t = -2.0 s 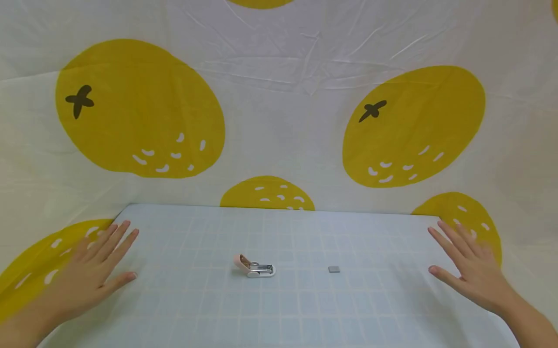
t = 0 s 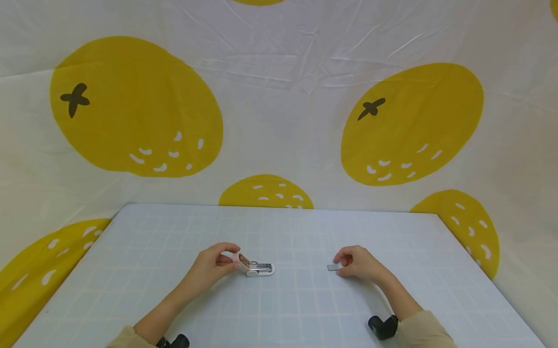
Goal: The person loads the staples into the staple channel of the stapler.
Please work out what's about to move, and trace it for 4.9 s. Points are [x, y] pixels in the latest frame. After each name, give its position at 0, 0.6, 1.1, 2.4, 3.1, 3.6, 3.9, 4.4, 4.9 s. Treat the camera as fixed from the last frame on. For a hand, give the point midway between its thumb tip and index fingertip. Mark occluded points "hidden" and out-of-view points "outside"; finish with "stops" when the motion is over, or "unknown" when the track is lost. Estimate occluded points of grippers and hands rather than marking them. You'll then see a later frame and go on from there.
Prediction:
silver strip of staples: [333, 267] [333, 268] [328, 266] [310, 258] [281, 260] [267, 264] [265, 264] stops
right hand: [336, 271] [336, 273] [330, 271] [312, 263] [281, 264] [269, 268] [267, 269] stops

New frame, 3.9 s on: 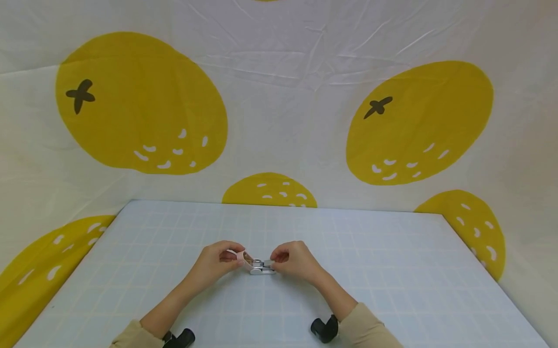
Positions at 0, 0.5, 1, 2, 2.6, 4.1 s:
left hand: [241, 260] [242, 259] [242, 259] [243, 259] [242, 259] [272, 262]

